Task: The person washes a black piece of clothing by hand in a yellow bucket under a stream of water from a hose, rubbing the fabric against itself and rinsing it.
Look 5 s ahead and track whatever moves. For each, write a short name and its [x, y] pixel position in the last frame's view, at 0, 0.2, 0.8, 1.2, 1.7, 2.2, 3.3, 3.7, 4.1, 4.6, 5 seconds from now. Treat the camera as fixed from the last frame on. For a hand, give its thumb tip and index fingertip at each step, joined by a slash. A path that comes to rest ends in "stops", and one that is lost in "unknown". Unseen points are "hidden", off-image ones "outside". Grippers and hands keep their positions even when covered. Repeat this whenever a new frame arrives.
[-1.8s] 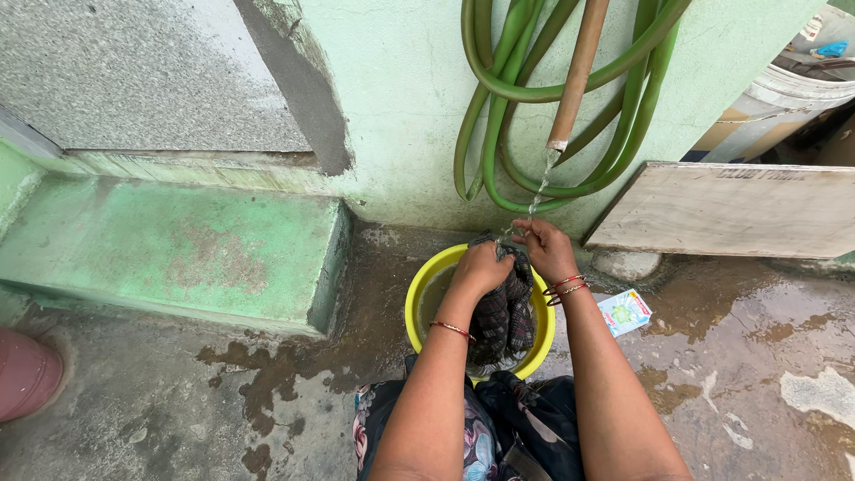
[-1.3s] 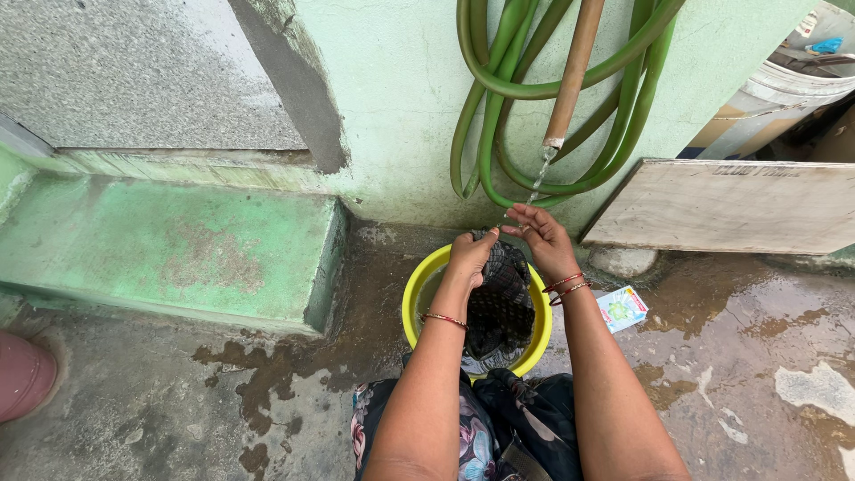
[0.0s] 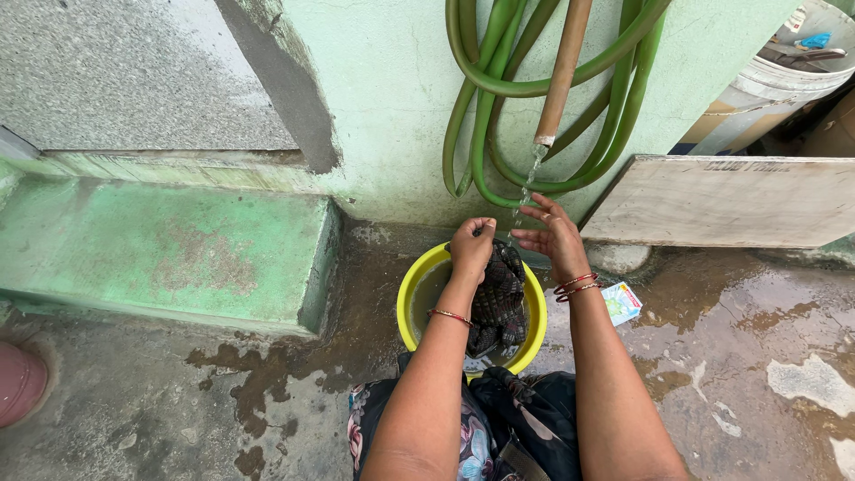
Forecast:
black patterned garment: [497, 299] [497, 299] [503, 298] [503, 298] [499, 289] [500, 292] [514, 284] [524, 284] [512, 287] [503, 284] [492, 270]
left hand: [492, 220]/[491, 225] [488, 223]/[485, 227] [496, 213]/[513, 228] [492, 212]/[505, 223] [478, 219]/[479, 214] [515, 242]/[491, 212] [522, 223]/[520, 214] [521, 225]/[528, 215] [521, 220]/[517, 223] [511, 215]/[504, 214] [454, 188]/[460, 205]
right hand: [548, 216]/[535, 195] [559, 213]/[557, 203] [529, 223]/[521, 213] [531, 223]/[523, 212] [511, 255]/[516, 233] [515, 229]/[525, 224] [546, 229]/[540, 225] [549, 231]/[544, 229] [526, 231]/[525, 228] [515, 251]/[510, 251] [530, 239]/[534, 244]

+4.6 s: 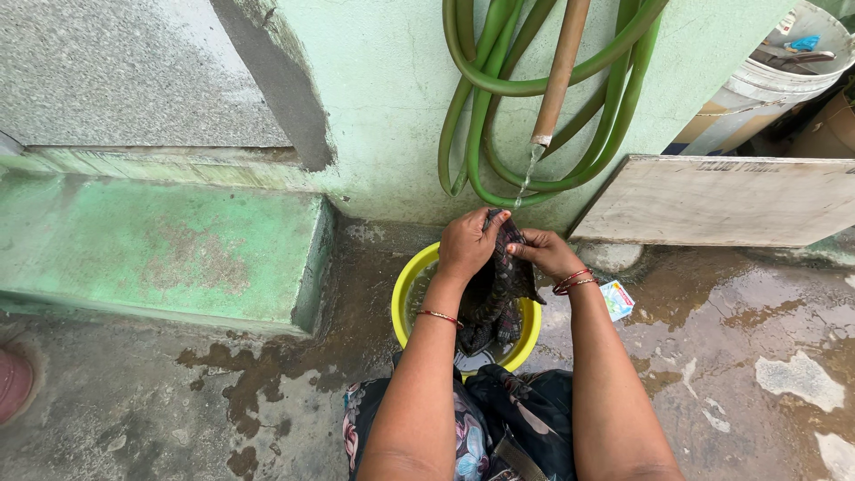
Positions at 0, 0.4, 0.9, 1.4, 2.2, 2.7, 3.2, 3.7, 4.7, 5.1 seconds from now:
black patterned garment: [498, 283] [487, 269] [510, 272] [502, 282] [494, 285] [496, 284] [507, 281] [511, 283] [503, 286] [503, 287]
left hand: [506, 215]/[499, 214] [449, 188]/[455, 204] [508, 218]/[509, 209] [536, 236]/[520, 212] [488, 205]/[477, 193] [487, 206]/[482, 191] [504, 212]/[498, 197] [513, 220]/[515, 205] [495, 212]/[503, 209] [498, 223]/[496, 208]
right hand: [509, 250]/[505, 250] [525, 238]/[528, 243] [524, 219]/[523, 209] [536, 212]/[523, 202] [505, 228]/[492, 216] [507, 227]/[493, 219] [519, 221]/[504, 213] [528, 219]/[514, 209] [509, 225]/[499, 221] [508, 225]/[513, 210]

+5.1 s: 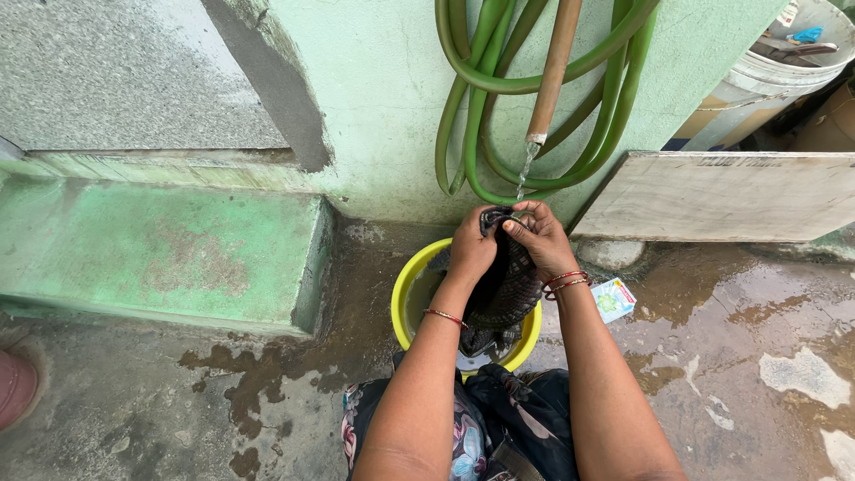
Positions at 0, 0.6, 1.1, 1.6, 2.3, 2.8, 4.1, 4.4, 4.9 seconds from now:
black patterned garment: [502, 286] [491, 268] [499, 275] [495, 284] [490, 286] [491, 287] [502, 282] [500, 282] [496, 293]
left hand: [497, 221]/[494, 206] [454, 206]/[444, 190] [491, 229]/[476, 217] [500, 216]/[495, 216] [487, 212]/[483, 207] [489, 214]/[485, 208] [510, 235]/[510, 223] [498, 247]/[496, 239] [506, 237]/[492, 236]
right hand: [507, 223]/[512, 208] [540, 216]/[538, 215] [531, 209]/[525, 202] [509, 214]/[495, 201] [499, 228]/[490, 210] [500, 231]/[493, 212] [539, 204]/[521, 197] [538, 208]/[524, 207] [509, 223]/[507, 216]

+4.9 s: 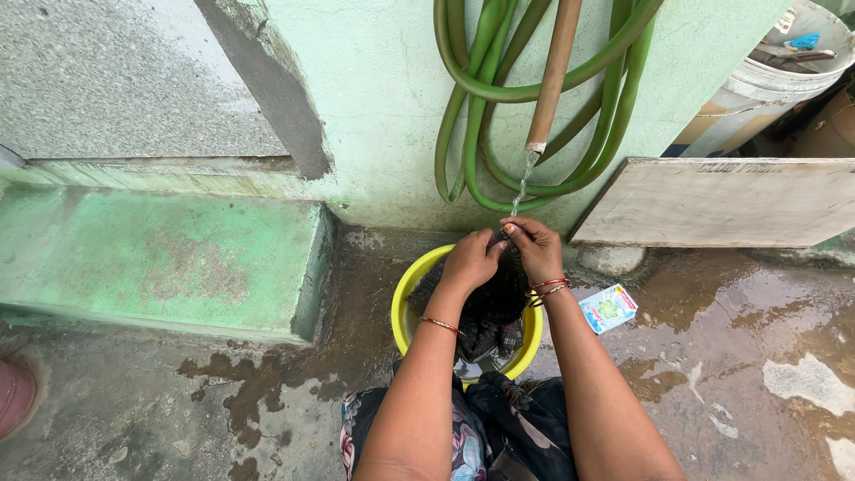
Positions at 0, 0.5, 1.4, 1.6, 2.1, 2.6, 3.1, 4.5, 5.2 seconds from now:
left hand: [505, 243]/[491, 242] [494, 220]/[497, 229] [515, 227]/[514, 215] [520, 232]/[518, 212] [493, 222]/[507, 217] [515, 230]/[525, 237] [508, 227]/[522, 224] [514, 231]/[526, 231] [488, 233]/[501, 228]
right hand: [509, 229]/[506, 222] [508, 260]/[504, 248] [526, 218]/[517, 228] [534, 213]/[523, 222] [505, 235]/[496, 231] [527, 217]/[524, 216] [525, 215]/[521, 212] [529, 215]/[526, 212] [500, 243]/[497, 236]

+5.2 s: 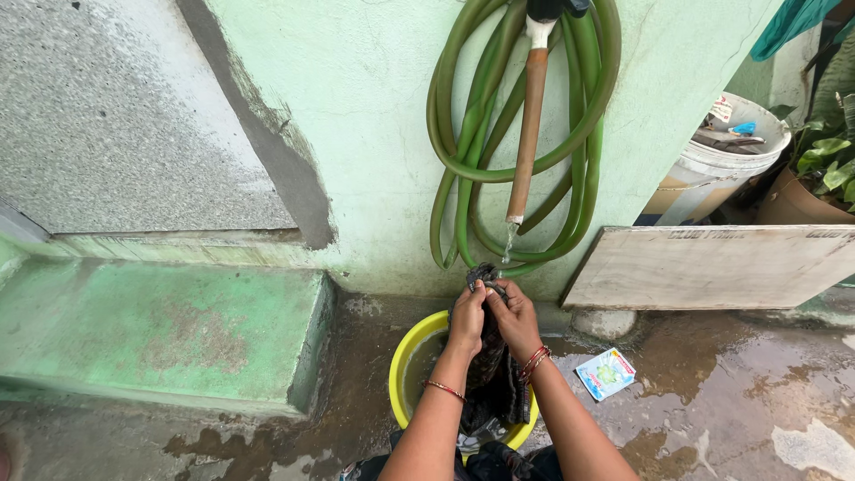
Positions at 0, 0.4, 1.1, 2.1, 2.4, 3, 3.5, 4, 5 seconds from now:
black patterned garment: [492, 353] [494, 343] [498, 333] [497, 339] [488, 338] stops
left hand: [479, 282]/[491, 277] [482, 276]/[497, 273] [494, 272]/[504, 267] [490, 271]/[503, 266] [478, 265]/[491, 265] [479, 264]/[492, 260] [482, 266]/[495, 265] [470, 263]/[484, 262] [482, 266]/[493, 266]
right hand: [490, 291]/[488, 285] [500, 278]/[496, 271] [504, 267]/[501, 261] [498, 270]/[497, 263] [490, 276]/[488, 267] [486, 276]/[483, 269] [489, 276]/[487, 268] [481, 277]/[481, 270] [488, 275]/[488, 268]

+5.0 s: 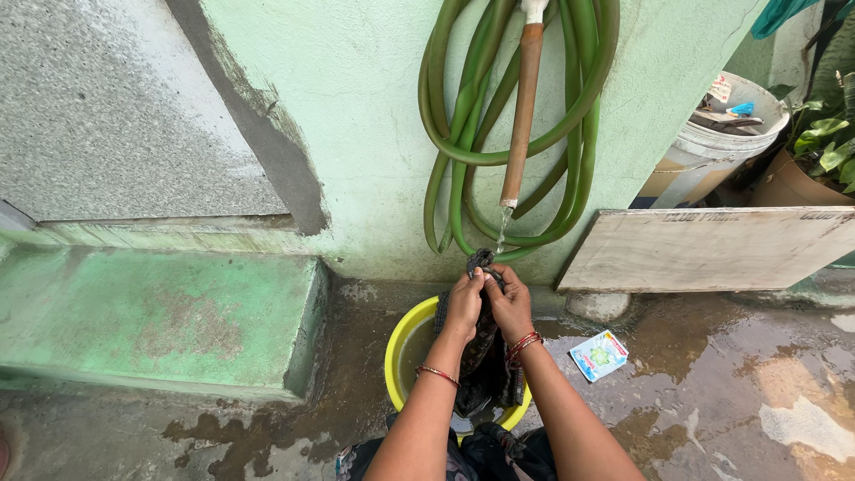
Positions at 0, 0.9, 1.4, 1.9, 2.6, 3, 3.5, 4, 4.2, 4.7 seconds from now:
left hand: [478, 269]/[489, 270] [478, 273]/[489, 271] [473, 270]/[486, 271] [473, 269]/[485, 267] [495, 277]/[506, 280] [482, 270]/[495, 270] [483, 272]/[497, 269] [479, 270]/[493, 266] [484, 272]/[497, 267] [511, 293]/[483, 266]
right hand: [484, 278]/[484, 271] [489, 277]/[487, 269] [485, 281]/[484, 274] [486, 280]/[483, 272] [505, 269]/[504, 262] [489, 275]/[488, 269] [491, 274]/[489, 267] [487, 277]/[485, 269] [504, 268]/[504, 263] [516, 262]/[518, 257]

